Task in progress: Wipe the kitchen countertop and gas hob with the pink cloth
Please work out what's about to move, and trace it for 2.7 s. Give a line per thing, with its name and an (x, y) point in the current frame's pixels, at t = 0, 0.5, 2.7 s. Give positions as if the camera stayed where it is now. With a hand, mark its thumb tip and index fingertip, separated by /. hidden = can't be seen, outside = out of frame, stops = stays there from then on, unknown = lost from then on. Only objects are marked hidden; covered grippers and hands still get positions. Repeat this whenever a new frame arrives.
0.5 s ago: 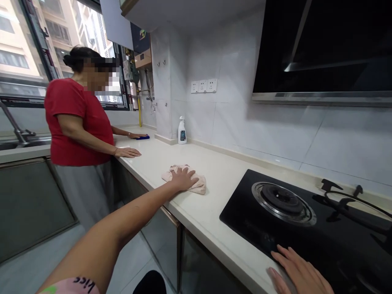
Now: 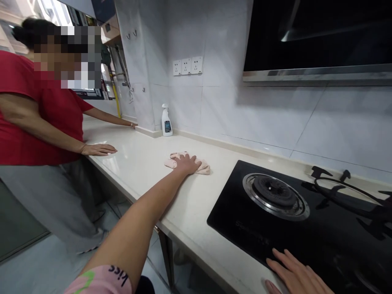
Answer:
pink cloth: (187, 163) (188, 171) (212, 166)
left hand: (200, 161)/(195, 159) (203, 172)/(198, 166) (225, 165)/(221, 161)

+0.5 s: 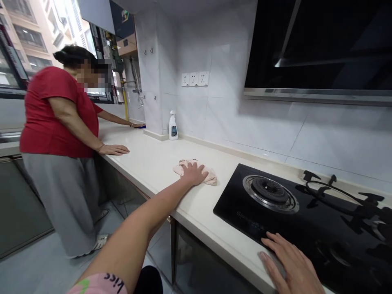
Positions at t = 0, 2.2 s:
pink cloth: (195, 171) (215, 168)
left hand: (208, 172)/(204, 167) (228, 167)/(223, 164)
right hand: (264, 260)/(259, 243) (255, 259)/(253, 237)

